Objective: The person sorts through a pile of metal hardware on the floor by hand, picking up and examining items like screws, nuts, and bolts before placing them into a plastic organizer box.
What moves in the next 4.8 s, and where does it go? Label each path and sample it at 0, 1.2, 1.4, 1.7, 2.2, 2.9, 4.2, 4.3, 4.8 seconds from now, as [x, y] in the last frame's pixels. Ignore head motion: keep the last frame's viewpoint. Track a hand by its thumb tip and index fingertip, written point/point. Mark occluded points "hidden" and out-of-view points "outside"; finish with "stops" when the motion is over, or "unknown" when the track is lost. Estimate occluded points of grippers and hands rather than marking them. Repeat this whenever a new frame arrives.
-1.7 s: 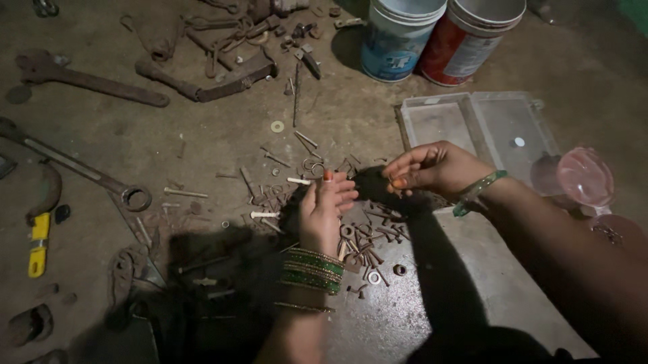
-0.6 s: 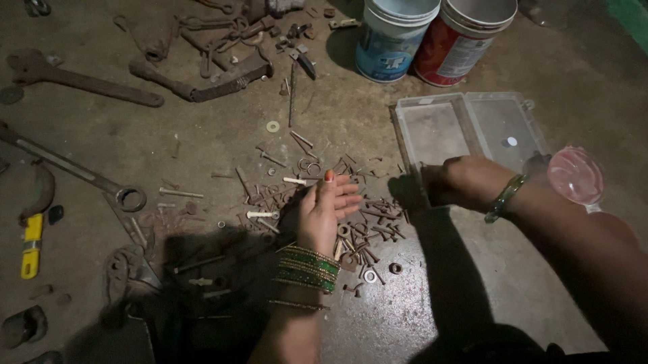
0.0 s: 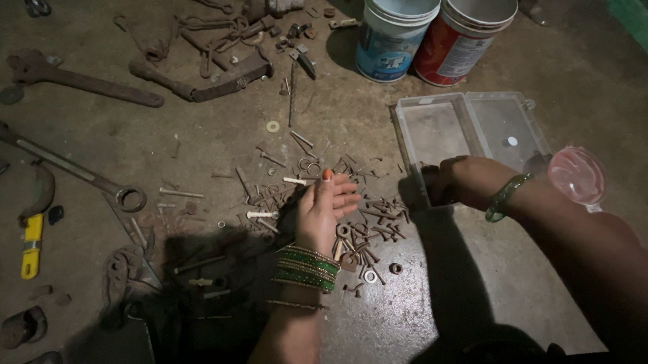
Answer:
left hand: [322, 175]/[345, 179] [321, 176]/[344, 179] [320, 175]/[343, 180] [306, 172]/[330, 174] stops
right hand: [442, 196]/[436, 196] [448, 188]/[437, 187] [449, 192]/[443, 196] [424, 178]/[418, 173] [398, 197]/[388, 184] [395, 184]/[391, 170] [446, 172]/[426, 170] [443, 174]/[426, 172] [439, 179]/[428, 179]

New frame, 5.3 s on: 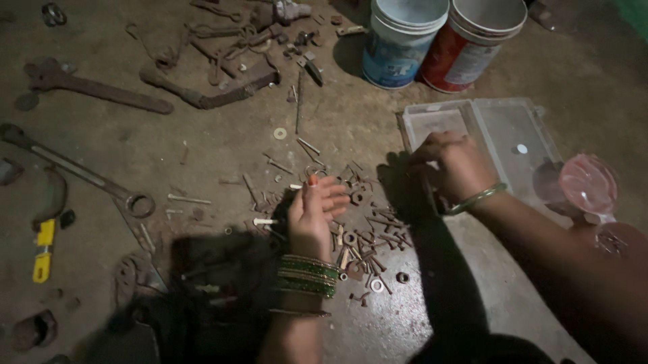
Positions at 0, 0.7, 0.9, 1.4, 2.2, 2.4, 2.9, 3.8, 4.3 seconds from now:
thin rusty nail: hidden hidden hidden hidden [353, 185] [365, 152] hidden hidden hidden
left hand: [307, 179]/[333, 179] [299, 181]/[320, 177] [294, 181]/[316, 177] [288, 179]/[309, 174] [287, 178]/[309, 174] [286, 179]/[308, 173] [288, 177]/[312, 176] [312, 179]/[329, 177] [308, 179]/[326, 176]
right hand: [418, 167]/[412, 160] [365, 164]/[365, 157] [366, 164]/[370, 156] [374, 174]/[368, 170] [364, 174]/[361, 174] [373, 153]/[370, 153] [365, 176]/[363, 165] [459, 195]/[457, 193] [455, 193]/[453, 190]

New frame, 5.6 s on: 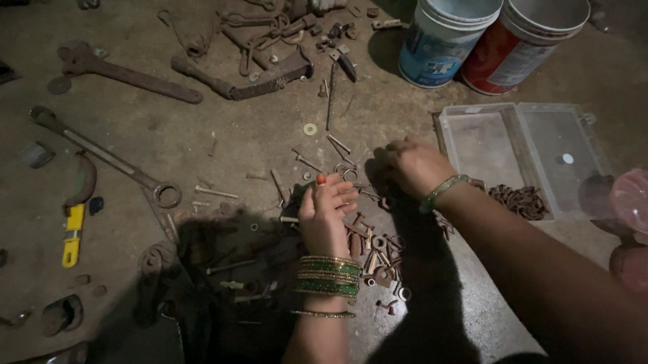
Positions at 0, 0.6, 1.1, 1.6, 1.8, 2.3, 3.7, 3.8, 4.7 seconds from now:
left hand: [322, 181]/[336, 176] [317, 181]/[334, 176] [311, 181]/[325, 174] [311, 182]/[327, 174] [309, 182]/[325, 173] [309, 181]/[326, 173] [345, 175]/[371, 173] [345, 175]/[369, 173] [403, 238]/[403, 238]
right hand: [393, 172]/[384, 161] [376, 189]/[372, 180] [381, 183]/[382, 170] [373, 185]/[371, 176] [373, 191]/[371, 180] [365, 195]/[360, 180] [499, 220]/[488, 208] [494, 213]/[486, 203] [457, 214]/[456, 198]

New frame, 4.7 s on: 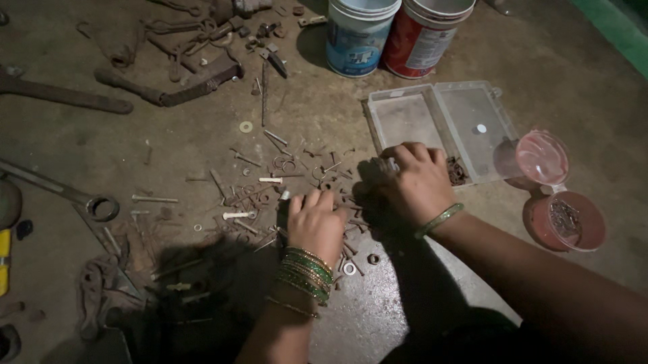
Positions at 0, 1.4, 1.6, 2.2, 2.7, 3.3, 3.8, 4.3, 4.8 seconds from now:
small metal screw: hidden hidden hidden hidden hidden hidden hidden [280, 187] [267, 178]
left hand: [338, 219]/[339, 219] [311, 191]/[312, 183] [315, 186]/[315, 178] [338, 186]/[346, 182] [324, 181]/[331, 180] [302, 175]/[309, 170] [286, 174]/[295, 167] [257, 173]/[263, 166] [248, 175]/[254, 166]
right hand: [382, 189]/[380, 175] [336, 177]/[340, 165] [324, 184]/[322, 175] [365, 187]/[367, 182] [425, 178]/[413, 169] [403, 161]/[403, 158] [352, 172]/[345, 164] [327, 168]/[326, 158] [304, 171]/[309, 156]

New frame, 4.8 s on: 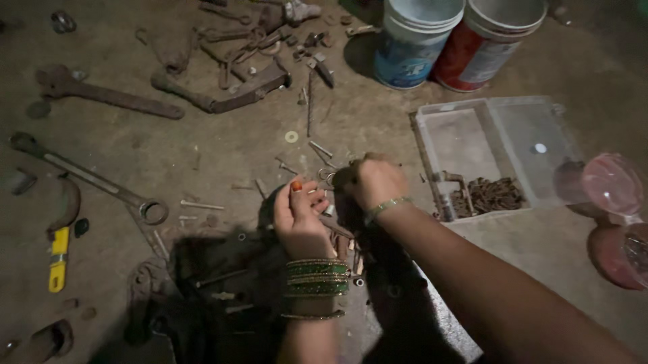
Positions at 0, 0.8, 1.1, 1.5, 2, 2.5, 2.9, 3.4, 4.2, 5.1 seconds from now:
small metal screw: [313, 191] [337, 212] [338, 213] hidden hidden hidden hidden hidden hidden hidden
left hand: [295, 188]/[299, 178] [321, 187]/[330, 180] [324, 187]/[332, 179] [355, 192]/[364, 189] [377, 205]/[381, 194] [402, 247]/[413, 222] [399, 246]/[395, 221] [393, 237]/[388, 211] [389, 234]/[389, 206] [390, 229]/[388, 201]
right hand: [349, 186]/[354, 171] [469, 215]/[460, 201] [463, 209]/[460, 203] [439, 211]/[439, 206] [429, 201]/[428, 199] [422, 264]/[419, 218] [417, 251]/[434, 211] [428, 237]/[419, 219] [428, 236]/[434, 230] [461, 215]/[456, 207]

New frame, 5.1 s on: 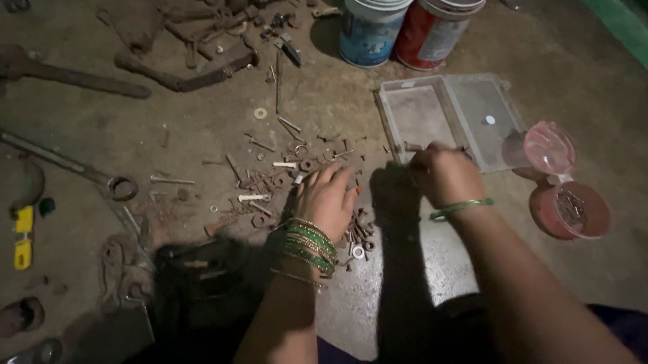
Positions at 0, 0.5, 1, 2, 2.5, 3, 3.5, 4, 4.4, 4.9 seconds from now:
left hand: [351, 191]/[349, 166] [352, 191]/[348, 167] [350, 188]/[345, 162] [349, 183]/[342, 160] [348, 185]/[342, 162] [346, 185]/[340, 162] [348, 183]/[341, 161] [345, 181]/[340, 157] [344, 182]/[339, 158] [304, 166]/[305, 155]
right hand: [416, 176]/[411, 169] [420, 173]/[423, 168] [430, 167]/[423, 162] [400, 188]/[395, 181] [409, 177]/[416, 170] [421, 169]/[417, 165] [382, 185]/[382, 180] [446, 150]/[444, 141] [431, 171]/[419, 164] [374, 170]/[373, 165]

